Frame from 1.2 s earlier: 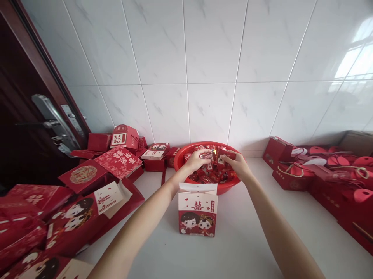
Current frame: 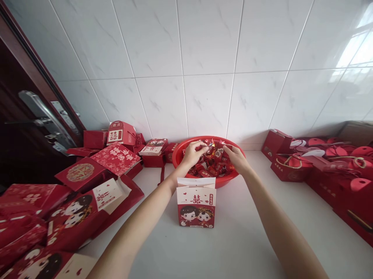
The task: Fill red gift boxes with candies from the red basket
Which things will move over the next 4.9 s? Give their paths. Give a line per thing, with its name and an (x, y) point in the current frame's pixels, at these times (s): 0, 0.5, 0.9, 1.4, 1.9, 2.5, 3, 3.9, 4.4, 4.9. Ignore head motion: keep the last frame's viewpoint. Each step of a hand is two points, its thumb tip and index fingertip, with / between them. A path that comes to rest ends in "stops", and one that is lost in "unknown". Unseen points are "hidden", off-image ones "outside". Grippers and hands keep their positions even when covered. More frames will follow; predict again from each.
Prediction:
handful of red wrapped candies: hidden hidden (223, 147) (214, 155) (222, 149) (223, 149) (224, 149) (224, 148) (226, 147) (227, 147)
left hand: (208, 148)/(208, 148) (211, 151)/(214, 150) (210, 154)/(211, 151) (209, 148)/(210, 153) (200, 150)/(203, 147) (205, 163)/(210, 157) (203, 152)/(205, 153) (193, 147)/(201, 144) (213, 176)/(215, 179) (212, 175)/(209, 177)
right hand: (220, 144)/(218, 149) (221, 143)/(218, 146) (223, 141)/(219, 141) (211, 157)/(207, 146) (220, 150)/(222, 147) (222, 149)/(223, 146) (222, 150)/(223, 147) (224, 149)/(225, 147) (226, 147)/(227, 148) (226, 146)/(229, 147)

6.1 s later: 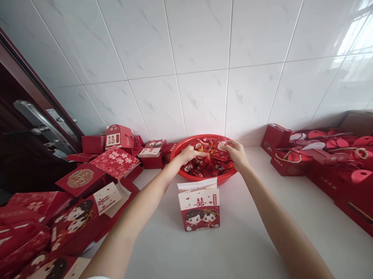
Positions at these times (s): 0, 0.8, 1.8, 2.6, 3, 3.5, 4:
handful of red wrapped candies: (223, 145) (221, 146) (218, 148) (229, 142) stops
left hand: (210, 155)/(207, 152) (201, 139)/(208, 144) (211, 154)/(211, 142) (208, 173)/(208, 172) (217, 175)/(216, 171) (227, 173)/(223, 171) (222, 176)/(224, 175)
right hand: (221, 146)/(221, 144) (218, 147)/(221, 145) (214, 148)/(218, 148) (225, 142)/(227, 142) stops

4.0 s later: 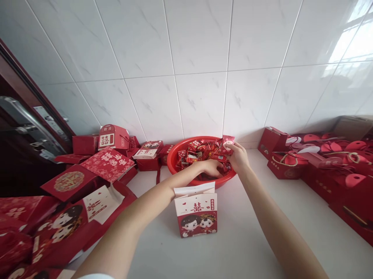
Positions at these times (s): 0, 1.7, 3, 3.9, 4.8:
handful of red wrapped candies: (228, 143) (228, 143) (217, 147) (219, 147) (221, 147)
left hand: (220, 179)/(222, 178) (213, 154)/(214, 151) (218, 145)/(209, 144) (187, 172)/(192, 166) (201, 149)/(198, 148)
right hand: (225, 144)/(228, 144) (225, 145)/(228, 145) (213, 149)/(214, 145) stops

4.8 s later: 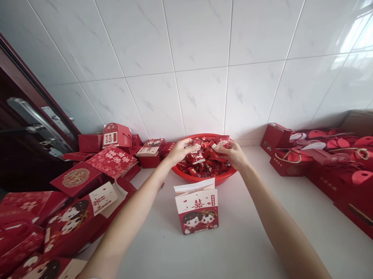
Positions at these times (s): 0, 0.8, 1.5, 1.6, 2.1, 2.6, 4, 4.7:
red and cream gift box with cartoon couple: (197, 209) (197, 209) (197, 209) (197, 209) (197, 209) (197, 209) (204, 207) (205, 208)
handful of red wrapped candies: (221, 144) (224, 144) (224, 144) (224, 144) (219, 144) (234, 138) (210, 173) (210, 179)
left hand: (201, 146)/(199, 145) (199, 142)/(202, 145) (207, 153)/(205, 146) (207, 153)/(203, 144) (202, 150)/(199, 143) (182, 171)/(185, 173) (202, 200)/(204, 176) (202, 201)/(206, 176)
right hand: (213, 148)/(216, 144) (219, 139)/(221, 141) (215, 146)/(216, 144) (216, 146)/(216, 144) (213, 146)/(215, 144) (218, 145)/(227, 137) (203, 187)/(199, 173) (200, 196)/(203, 182)

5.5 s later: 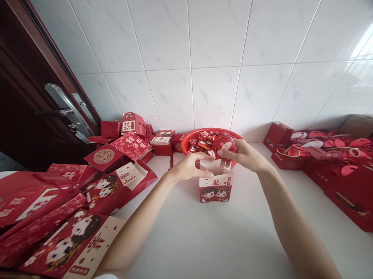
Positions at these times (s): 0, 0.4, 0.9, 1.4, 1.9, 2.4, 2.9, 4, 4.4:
red and cream gift box with cartoon couple: (215, 184) (214, 185) (215, 184) (215, 185) (216, 182) (227, 185) (228, 184) (307, 167) (314, 170)
handful of red wrapped candies: (225, 145) (219, 154) (219, 151) (217, 167) hidden hidden hidden hidden hidden
left hand: (215, 177)/(216, 159) (215, 178)/(217, 160) (216, 180)/(218, 160) (215, 179)/(217, 159) (212, 178)/(216, 159) (218, 169)/(221, 169) (223, 171)/(222, 162) (224, 191)/(232, 192) (231, 208)/(238, 211)
right hand: (216, 151)/(219, 156) (213, 159)/(218, 163) (216, 154)/(220, 153) (215, 171)/(210, 172) (226, 152)/(224, 150) (246, 170)/(228, 172) (241, 177)/(233, 175) (314, 170)/(327, 165) (325, 174)/(346, 172)

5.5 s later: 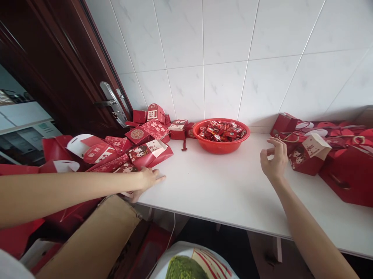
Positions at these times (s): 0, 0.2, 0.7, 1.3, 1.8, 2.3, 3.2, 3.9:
red and cream gift box with cartoon couple: (129, 180) (149, 181) (228, 165) (223, 154) (222, 162) (221, 161) (216, 155) (216, 155)
left hand: (140, 208)/(164, 179) (161, 192)/(186, 167) (215, 150)/(245, 132) (222, 137)/(224, 134) (221, 144)/(223, 147) (224, 148)/(224, 149) (215, 130)/(219, 130) (217, 148)/(221, 142)
right hand: (263, 150)/(264, 142) (258, 151)/(259, 144) (233, 171)/(223, 164) (221, 165)/(227, 157) (228, 157)/(235, 142) (227, 156)/(229, 151) (231, 124)/(230, 125) (217, 141)/(222, 139)

